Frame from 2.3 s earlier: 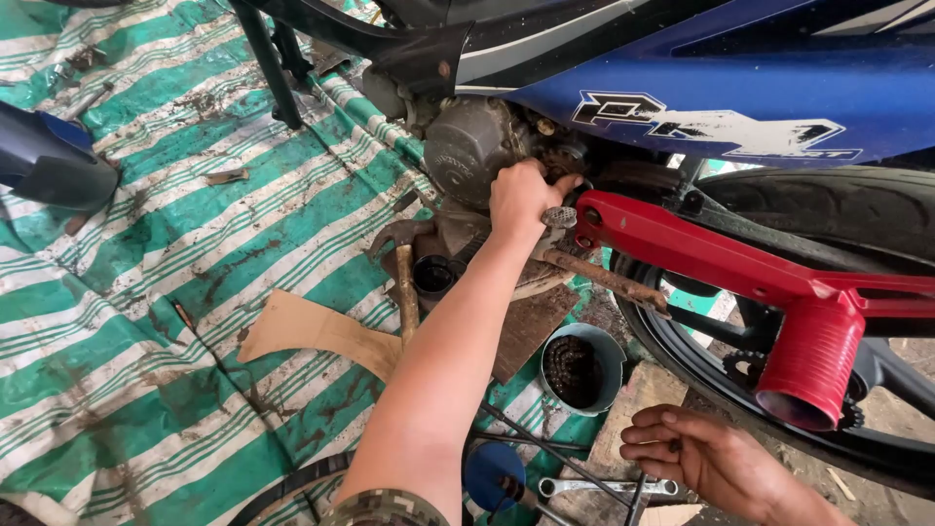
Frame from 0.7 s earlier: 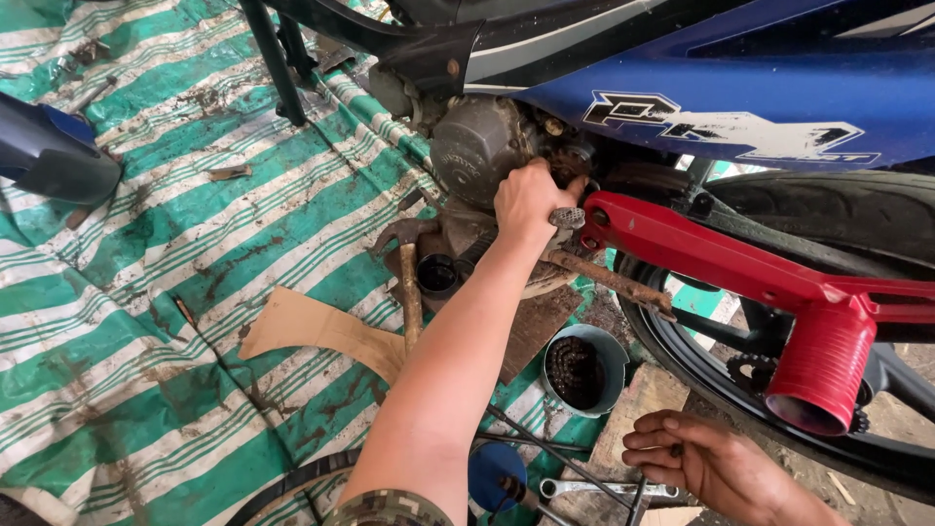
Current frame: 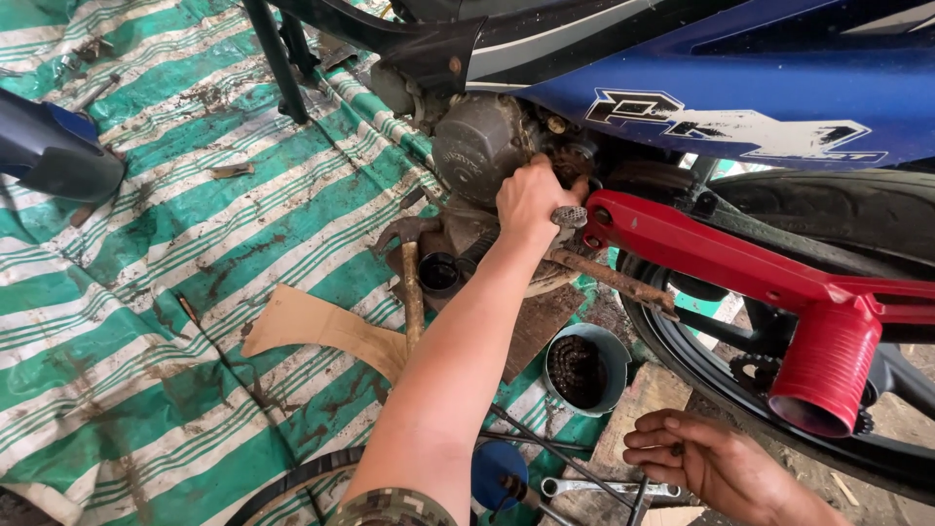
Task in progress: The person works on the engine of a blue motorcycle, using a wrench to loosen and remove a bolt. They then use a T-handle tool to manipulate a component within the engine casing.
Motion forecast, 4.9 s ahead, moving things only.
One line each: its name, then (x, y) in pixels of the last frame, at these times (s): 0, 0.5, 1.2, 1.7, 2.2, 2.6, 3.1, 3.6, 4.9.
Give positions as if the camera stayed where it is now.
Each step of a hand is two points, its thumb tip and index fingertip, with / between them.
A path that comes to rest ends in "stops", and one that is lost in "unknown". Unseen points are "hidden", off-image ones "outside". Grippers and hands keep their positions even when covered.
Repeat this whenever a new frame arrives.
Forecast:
left hand: (581, 184)/(544, 185) (579, 180)/(550, 183) (578, 184)/(547, 182) (579, 187)/(546, 176) (580, 184)/(545, 173) (579, 189)/(544, 169) (574, 190)/(543, 167) (564, 191)/(551, 159) (561, 194)/(555, 161)

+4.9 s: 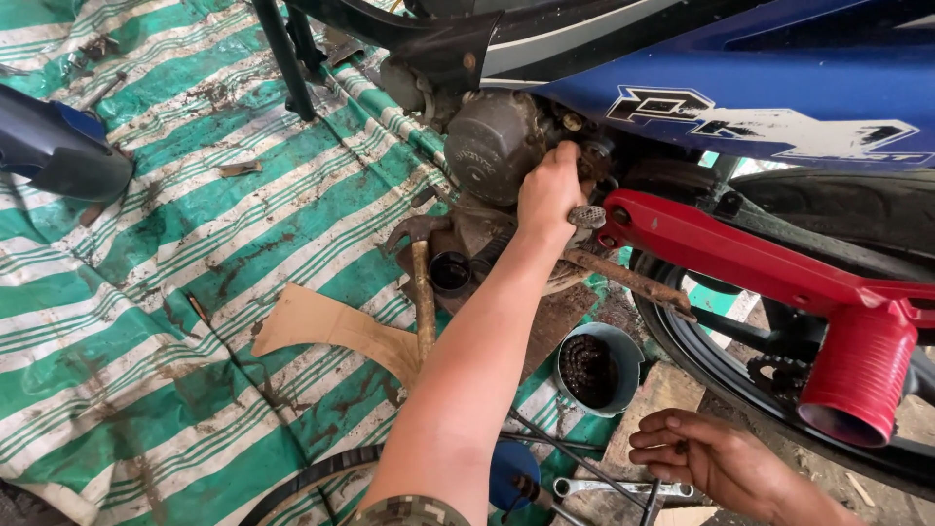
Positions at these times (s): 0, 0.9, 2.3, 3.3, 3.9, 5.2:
left hand: (574, 193)/(568, 159) (583, 184)/(566, 159) (585, 182)/(563, 160) (592, 189)/(556, 166) (602, 188)/(560, 149) (599, 180)/(563, 153)

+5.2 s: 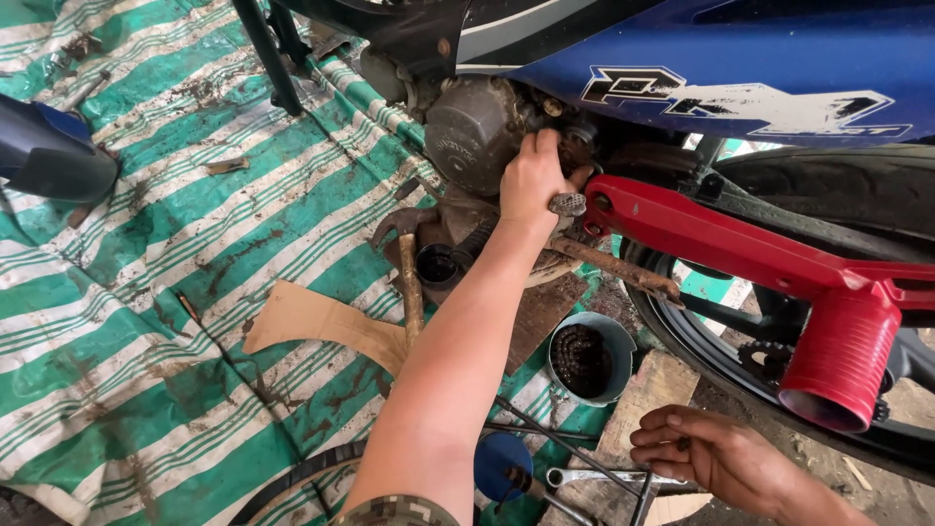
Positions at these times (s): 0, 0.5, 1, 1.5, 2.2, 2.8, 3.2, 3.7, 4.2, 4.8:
left hand: (586, 169)/(549, 142) (576, 170)/(551, 134) (566, 173)/(546, 133) (559, 173)/(544, 133) (564, 171)/(541, 129) (573, 166)/(545, 129) (571, 168)/(543, 126) stops

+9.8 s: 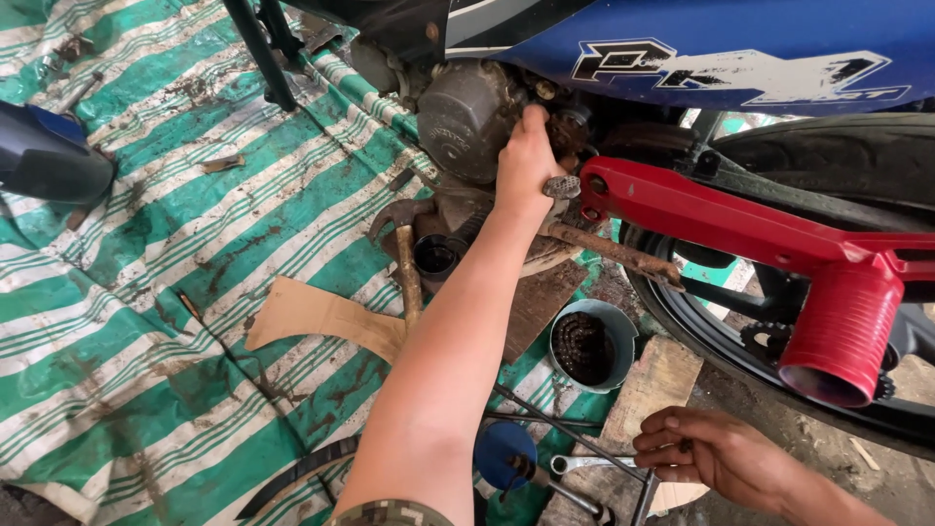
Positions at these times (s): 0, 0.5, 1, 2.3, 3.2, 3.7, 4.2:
small dark bolt: (685, 446) (655, 455) hidden hidden hidden hidden hidden
left hand: (563, 164)/(541, 117) (522, 139)/(515, 132) (554, 137)/(571, 155) (555, 127)/(585, 155) (549, 125)/(578, 150) stops
right hand: (673, 420)/(644, 429) (635, 427)/(616, 439) (603, 429)/(588, 443) (645, 453)/(631, 465) (651, 448)/(633, 460) (653, 450)/(635, 459) (657, 453)/(637, 462)

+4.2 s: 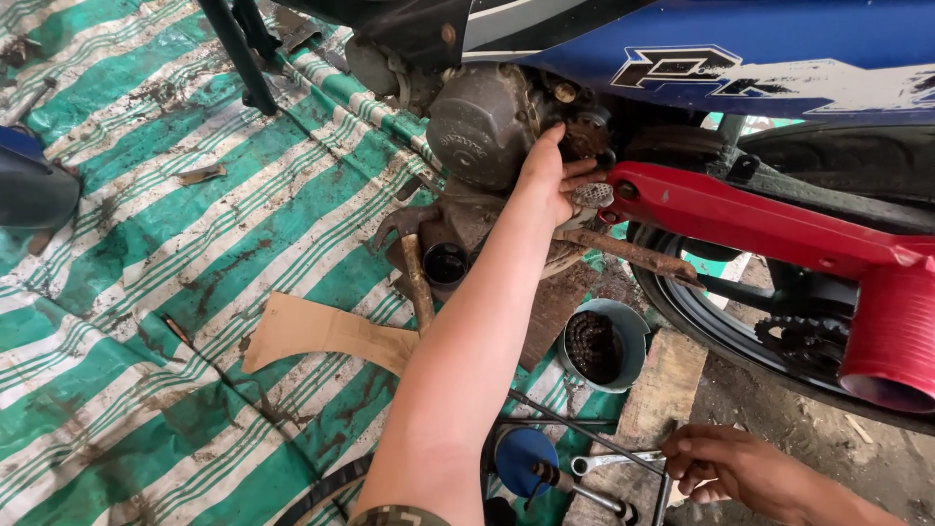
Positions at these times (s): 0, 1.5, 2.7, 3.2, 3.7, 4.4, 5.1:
left hand: (556, 125)/(583, 141) (568, 129)/(600, 151) (569, 126)/(603, 149) (560, 124)/(594, 149) (551, 169)/(537, 165) (612, 368)/(617, 365) (521, 135)/(519, 125)
right hand: (683, 443)/(662, 453) (682, 440)/(659, 450) (677, 436)/(657, 446) (675, 435)/(656, 444) (642, 385)/(619, 371) (616, 372)/(591, 322) (654, 383)/(625, 376)

